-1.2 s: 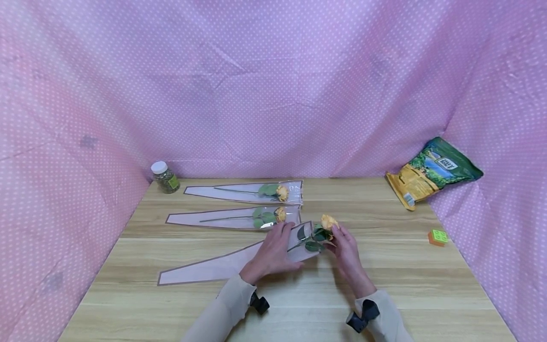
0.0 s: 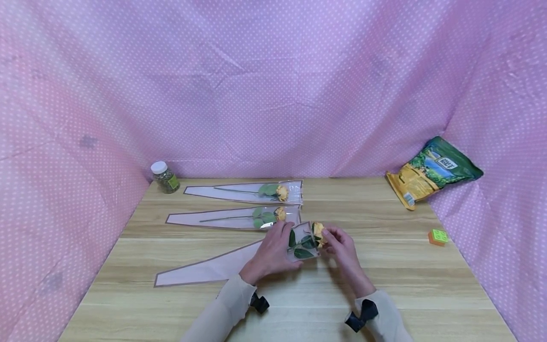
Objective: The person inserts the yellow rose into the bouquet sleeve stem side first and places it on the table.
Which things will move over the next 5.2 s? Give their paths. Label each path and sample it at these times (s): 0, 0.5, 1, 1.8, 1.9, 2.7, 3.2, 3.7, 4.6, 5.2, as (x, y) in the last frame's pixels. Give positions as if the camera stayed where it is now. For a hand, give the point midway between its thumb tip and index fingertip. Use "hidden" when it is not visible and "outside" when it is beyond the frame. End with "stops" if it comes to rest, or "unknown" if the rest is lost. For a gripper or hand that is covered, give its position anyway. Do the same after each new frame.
yellow rose: (309, 239) (306, 238) (305, 241) (306, 240) (306, 239) (314, 235) (310, 237) (308, 237) (294, 240) (289, 243)
clear bouquet sleeve: (240, 260) (240, 261) (239, 261) (239, 262) (240, 262) (248, 256) stops
right hand: (322, 232) (319, 232) (319, 236) (320, 235) (321, 235) (329, 230) (325, 234) (326, 233) (320, 233) (311, 239)

